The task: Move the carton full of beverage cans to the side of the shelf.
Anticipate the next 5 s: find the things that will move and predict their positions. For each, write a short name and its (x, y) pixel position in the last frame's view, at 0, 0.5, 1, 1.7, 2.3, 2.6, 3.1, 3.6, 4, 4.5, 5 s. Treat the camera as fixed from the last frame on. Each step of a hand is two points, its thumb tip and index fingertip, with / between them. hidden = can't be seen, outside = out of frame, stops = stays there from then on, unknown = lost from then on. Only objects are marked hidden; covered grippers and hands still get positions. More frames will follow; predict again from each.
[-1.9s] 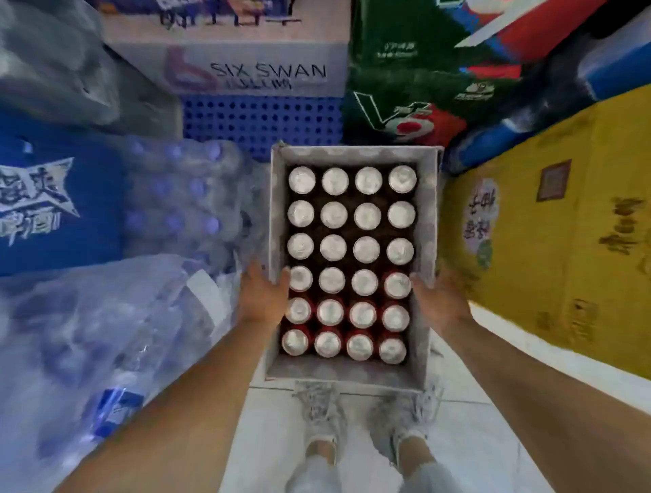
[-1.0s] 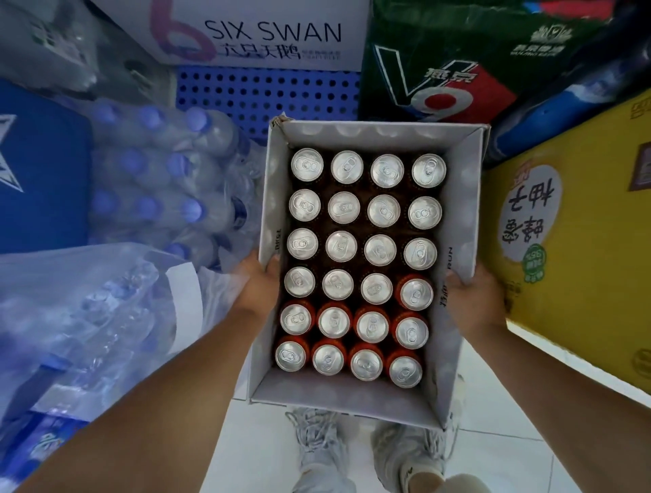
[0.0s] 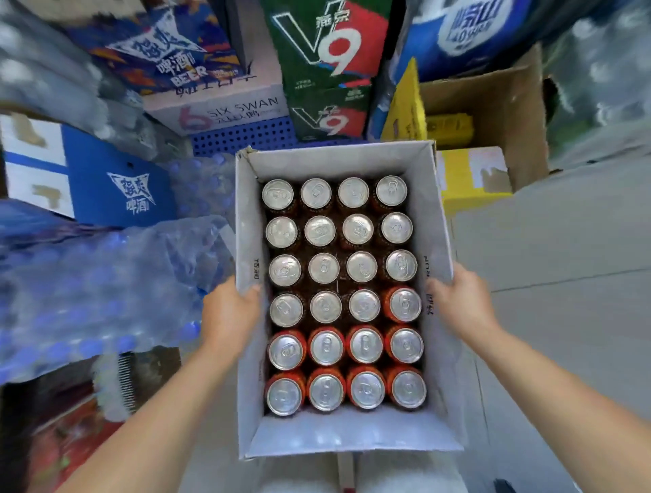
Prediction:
open carton of cans: (346, 300) outside outside outside hidden hidden hidden hidden outside outside outside
left hand: (250, 283)/(247, 289) (392, 365)/(386, 399) unknown
right hand: (433, 279)/(433, 278) outside outside outside unknown

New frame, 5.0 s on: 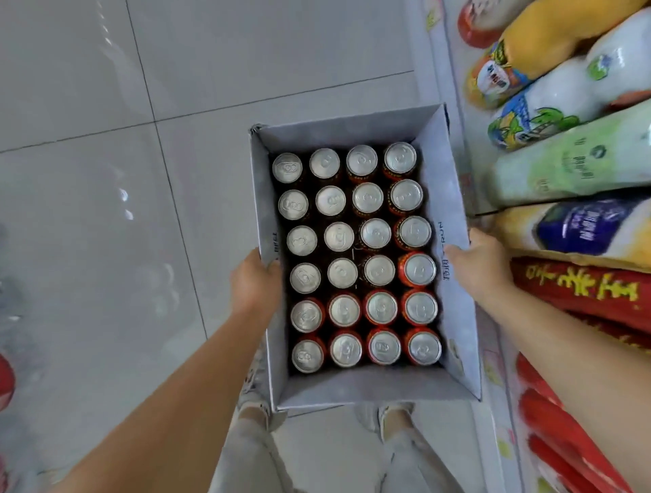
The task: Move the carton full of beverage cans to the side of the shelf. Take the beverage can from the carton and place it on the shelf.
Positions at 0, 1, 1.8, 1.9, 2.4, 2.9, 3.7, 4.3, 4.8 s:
red beverage can: (378, 270) (378, 270) (391, 260) (415, 264) hidden hidden hidden hidden hidden
left hand: (271, 260)/(271, 256) (348, 281)/(336, 249) (361, 280)/(338, 252) (363, 286)/(340, 247) unknown
right hand: (449, 247)/(455, 249) (388, 272)/(390, 246) (377, 279)/(396, 246) (390, 285)/(414, 249) unknown

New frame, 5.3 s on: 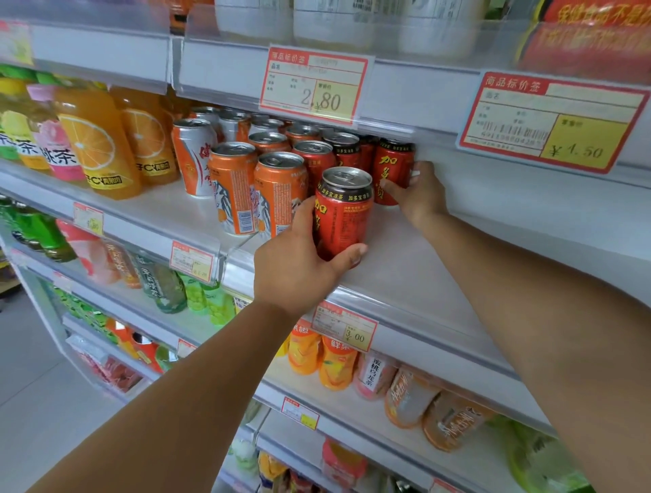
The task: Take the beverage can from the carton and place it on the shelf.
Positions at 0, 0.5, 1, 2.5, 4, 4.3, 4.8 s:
red beverage can: (393, 172) (381, 156) stops
red beverage can: (343, 213) (349, 219) (374, 200) hidden hidden hidden (385, 173)
red beverage can: outside outside outside outside outside (177, 489) (171, 385)
red beverage can: outside outside outside outside outside outside (99, 375)
left hand: (363, 240)/(319, 193) (353, 255)/(330, 195) (314, 299)/(305, 260) outside outside outside/(122, 492) (103, 407)/(111, 306)
right hand: (380, 181)/(407, 166) (377, 254)/(370, 215) (360, 219)/(380, 197) outside outside outside/(188, 465) (153, 429)/(187, 327)

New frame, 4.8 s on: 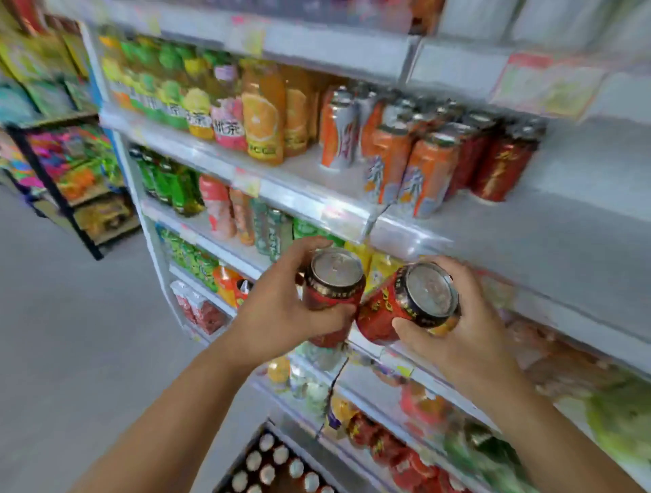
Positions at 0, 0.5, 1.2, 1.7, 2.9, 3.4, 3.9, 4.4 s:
red beverage can: (409, 303) (554, 205) (502, 185) (490, 175) (507, 162) stops
red beverage can: (333, 295) (440, 219) (418, 197) (421, 195) (471, 193) (473, 178) stops
left hand: (351, 314)/(335, 248) (470, 230)/(450, 175) (439, 197)/(426, 155) (442, 195)/(428, 152) (422, 257)/(413, 223) (303, 354)/(302, 332) outside outside/(246, 483)
right hand: (395, 331)/(417, 265) (533, 212)/(575, 166) (484, 196)/(517, 173) (487, 187)/(517, 169) (450, 199)/(502, 171) (379, 337)/(381, 320) (296, 479)/(294, 464) (270, 479)/(267, 453)

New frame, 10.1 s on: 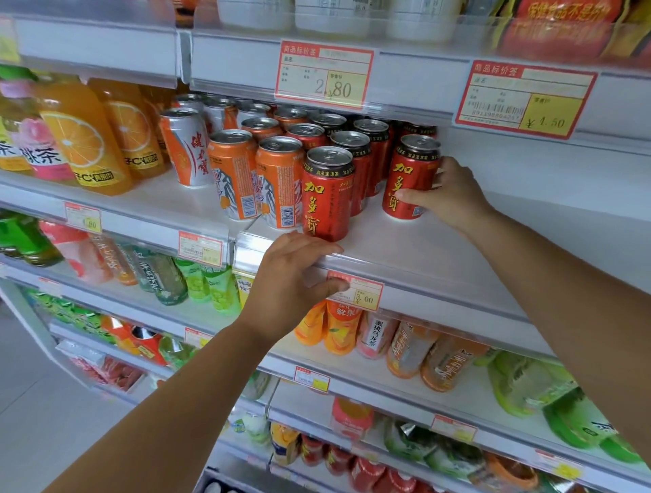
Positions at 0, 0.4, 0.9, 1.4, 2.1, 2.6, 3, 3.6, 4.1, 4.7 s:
red beverage can: (411, 177) (406, 164) (403, 166) (403, 166) (403, 166) (403, 166) (403, 166) (403, 166) (403, 166) hidden
red beverage can: hidden hidden outside outside outside outside (207, 466) (294, 289) (412, 196) (397, 185)
red beverage can: hidden hidden outside outside outside outside outside (180, 306) (285, 223) (279, 222)
left hand: (347, 284)/(338, 251) (347, 284)/(338, 250) (198, 359)/(201, 342) outside outside/(225, 487) outside outside/(146, 491) (210, 317)/(174, 261) (311, 222)/(282, 176) (301, 219)/(281, 174)
right hand: (393, 194)/(424, 165) (396, 180)/(422, 161) (334, 317)/(321, 311) outside outside outside (201, 490)/(206, 445) (270, 325)/(298, 241) (402, 208)/(432, 157) (378, 201)/(408, 170)

